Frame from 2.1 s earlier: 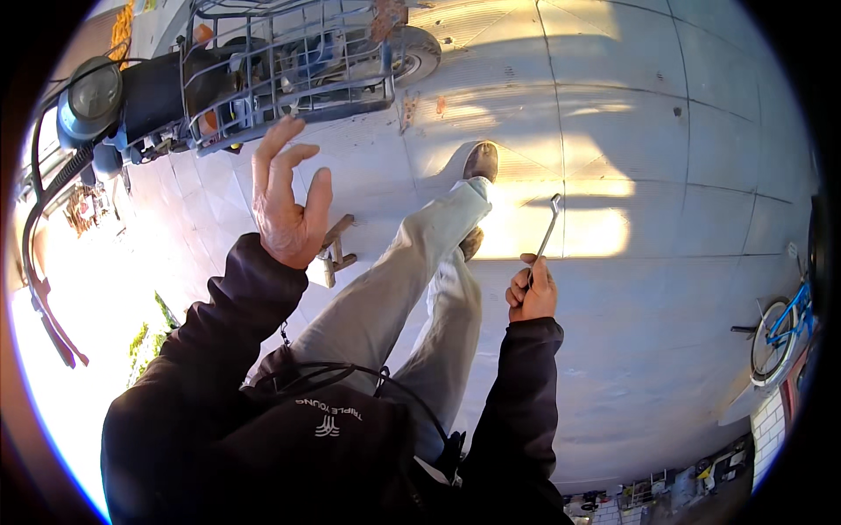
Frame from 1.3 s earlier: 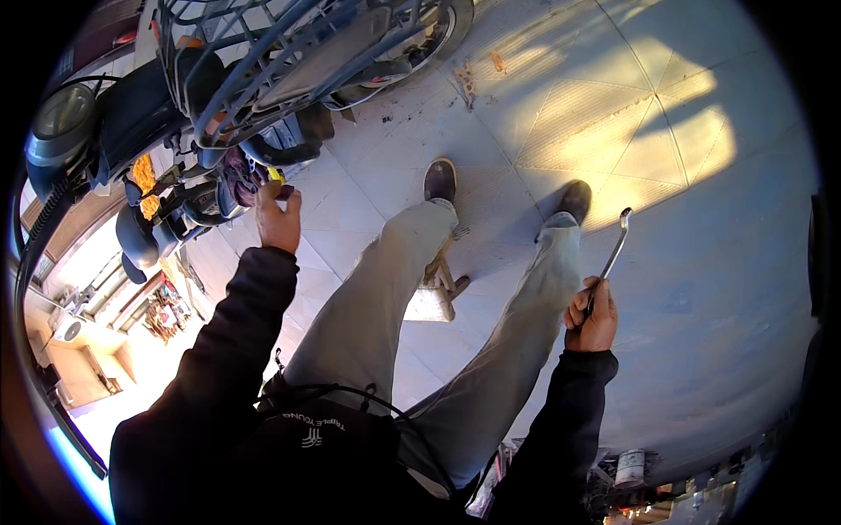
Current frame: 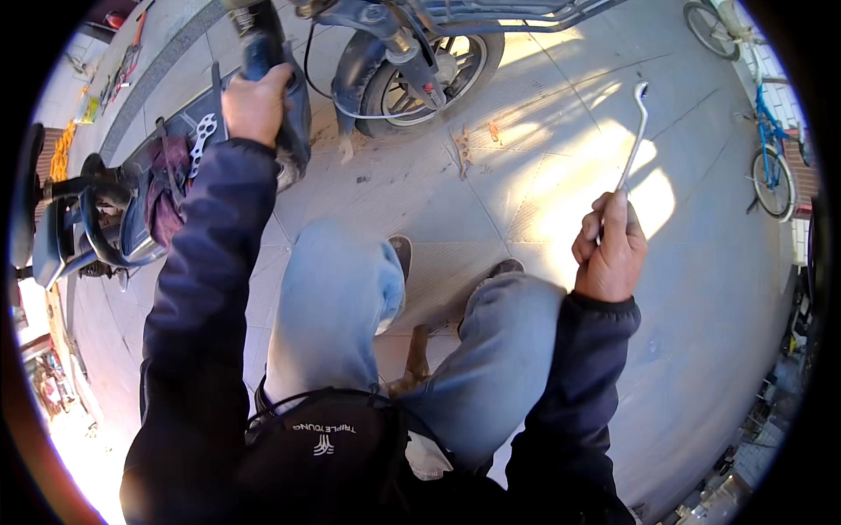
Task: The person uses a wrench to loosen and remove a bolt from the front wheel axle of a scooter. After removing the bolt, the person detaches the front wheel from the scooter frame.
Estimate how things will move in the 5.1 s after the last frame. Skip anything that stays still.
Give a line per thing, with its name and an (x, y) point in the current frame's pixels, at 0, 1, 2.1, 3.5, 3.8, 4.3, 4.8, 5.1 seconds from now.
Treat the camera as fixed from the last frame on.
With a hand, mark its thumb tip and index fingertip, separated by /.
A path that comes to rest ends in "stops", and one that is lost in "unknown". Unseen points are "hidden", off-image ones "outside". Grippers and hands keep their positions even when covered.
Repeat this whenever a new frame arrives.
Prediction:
silver offset ring wrench: (628, 168) (477, 151) (440, 136) (448, 135) (457, 128) (468, 119) (473, 114) (476, 111)
left hand: (288, 74)/(280, 83) (268, 73)/(262, 82) (265, 71)/(262, 88) stops
right hand: (619, 194)/(598, 207) (480, 157)/(470, 176) (442, 141)/(425, 158) (446, 141)/(445, 148) (458, 135)/(461, 136) (471, 125)/(478, 124) (479, 120)/(487, 115) (484, 115)/(493, 111)

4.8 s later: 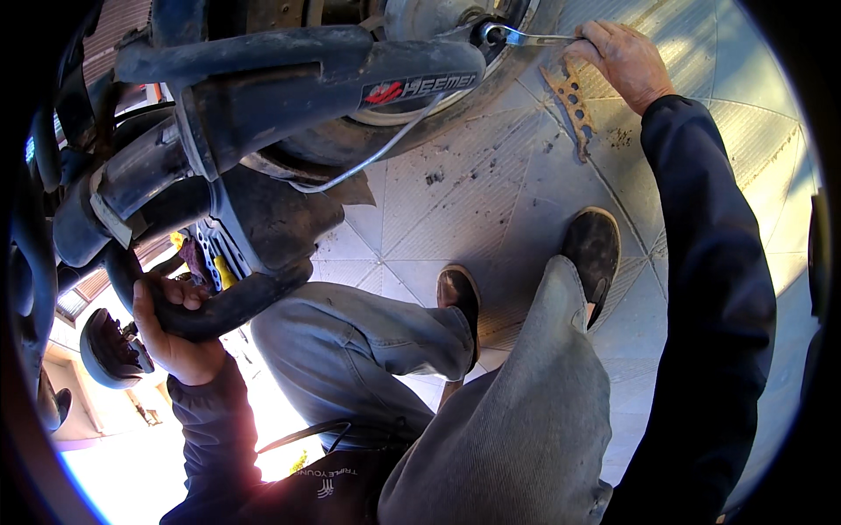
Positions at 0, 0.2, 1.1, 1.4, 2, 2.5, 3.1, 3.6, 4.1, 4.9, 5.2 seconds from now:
silver offset ring wrench: (557, 39) (559, 34) (558, 21) (559, 33) (552, 38) (509, 95) (549, 30) (517, 92) (549, 58) (510, 99) (551, 42)
right hand: (573, 49)/(585, 36) (578, 40)/(592, 27) (591, 31)/(609, 17) (588, 40)/(602, 31) (558, 35)/(576, 34) (491, 107)/(494, 126) (556, 24)/(575, 25) (496, 105)/(507, 116) (555, 59)/(569, 67) (504, 105)/(518, 118) (562, 41)/(575, 42)

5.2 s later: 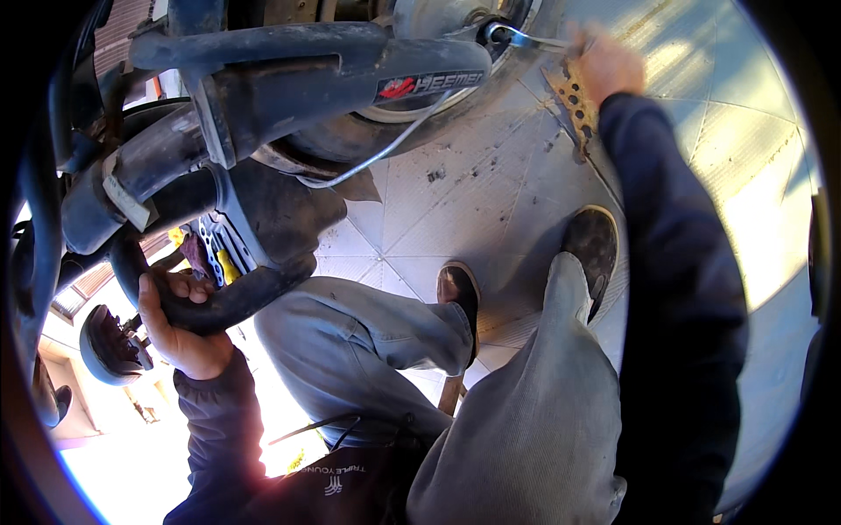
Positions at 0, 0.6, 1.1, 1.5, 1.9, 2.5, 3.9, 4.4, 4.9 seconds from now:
silver offset ring wrench: (552, 43) (509, 92) (536, 88) (561, 27) (487, 102) (504, 101) (487, 113) (542, 83) (564, 8)
right hand: (563, 42)/(576, 43) (499, 106)/(511, 124) (517, 100)/(523, 106) (582, 21)/(589, 21) (454, 129)/(448, 143) (492, 127)/(483, 134) (448, 140)/(449, 162) (534, 84)/(536, 95) outside

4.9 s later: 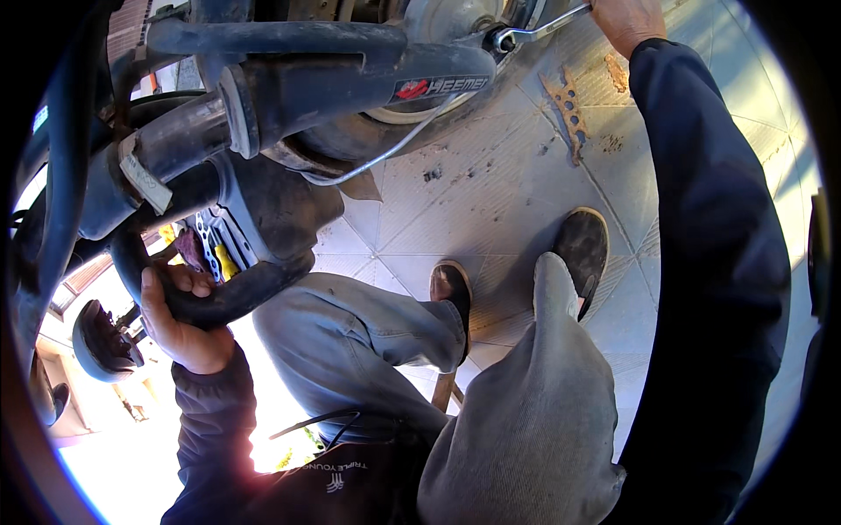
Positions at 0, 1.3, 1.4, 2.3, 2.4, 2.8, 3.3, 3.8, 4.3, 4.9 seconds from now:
silver offset ring wrench: (568, 17) (539, 112) (539, 111) (548, 104) (549, 104) (562, 69) (552, 73) (484, 115) (550, 113) (547, 104)
right hand: outside (551, 121)/(510, 148) (561, 117)/(518, 143) (558, 136)/(549, 158) (558, 134)/(550, 155) (574, 80)/(575, 82) (556, 82)/(555, 88) (483, 136)/(457, 185) (529, 134)/(511, 158) (558, 124)/(558, 135)

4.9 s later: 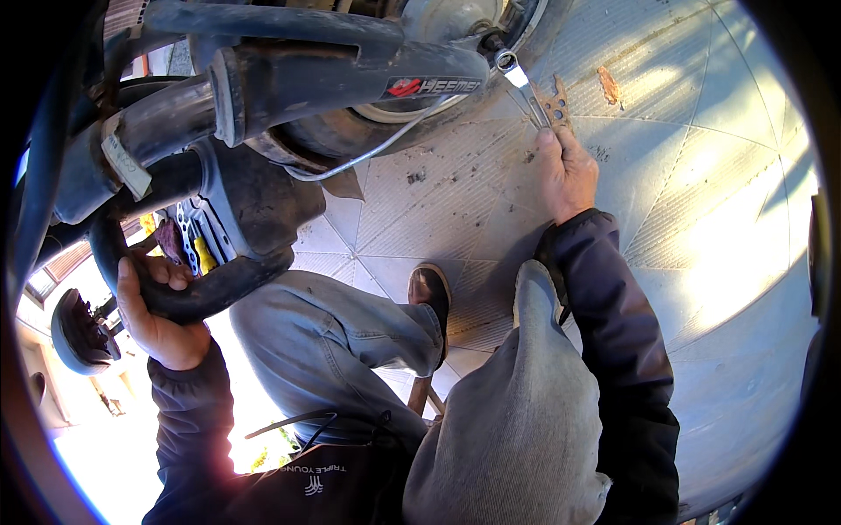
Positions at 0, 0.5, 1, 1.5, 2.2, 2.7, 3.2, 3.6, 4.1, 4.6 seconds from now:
silver offset ring wrench: (537, 112) (532, 89) (512, 101) (473, 118) (499, 105) (543, 67) (500, 107) (531, 89) (516, 106) (496, 117)
right hand: (547, 132)/(546, 143) (533, 103)/(534, 116) (504, 112)/(496, 140) (456, 131)/(435, 166) (478, 125)/(482, 133) (538, 75)/(558, 73) (484, 130)/(493, 137) (515, 103)/(530, 106) (520, 134)/(520, 146) (502, 143)/(491, 143)

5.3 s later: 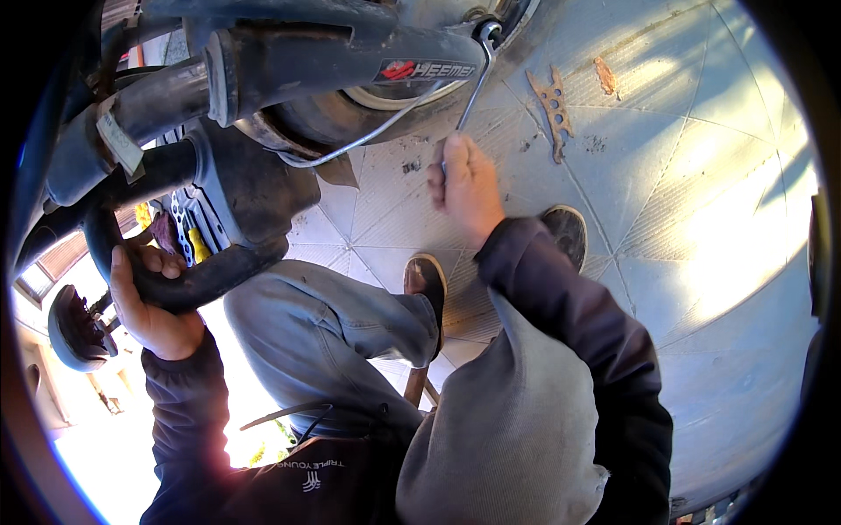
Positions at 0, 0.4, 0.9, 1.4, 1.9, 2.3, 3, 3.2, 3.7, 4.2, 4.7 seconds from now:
silver offset ring wrench: (469, 106) (532, 90) (554, 61) (558, 52) (561, 43) (486, 103) (560, 18) (565, 26) (585, 117) (500, 110) (491, 100)
right hand: (452, 148)/(445, 150) (522, 113)/(521, 106) (555, 80)/(555, 78) (575, 68)/(572, 58) (575, 74)/(580, 66) (474, 140)/(472, 139) (605, 15)/(602, 2) (609, 15)/(607, 5) (587, 142)/(565, 175) (498, 132)/(476, 169) (490, 122)/(474, 154)

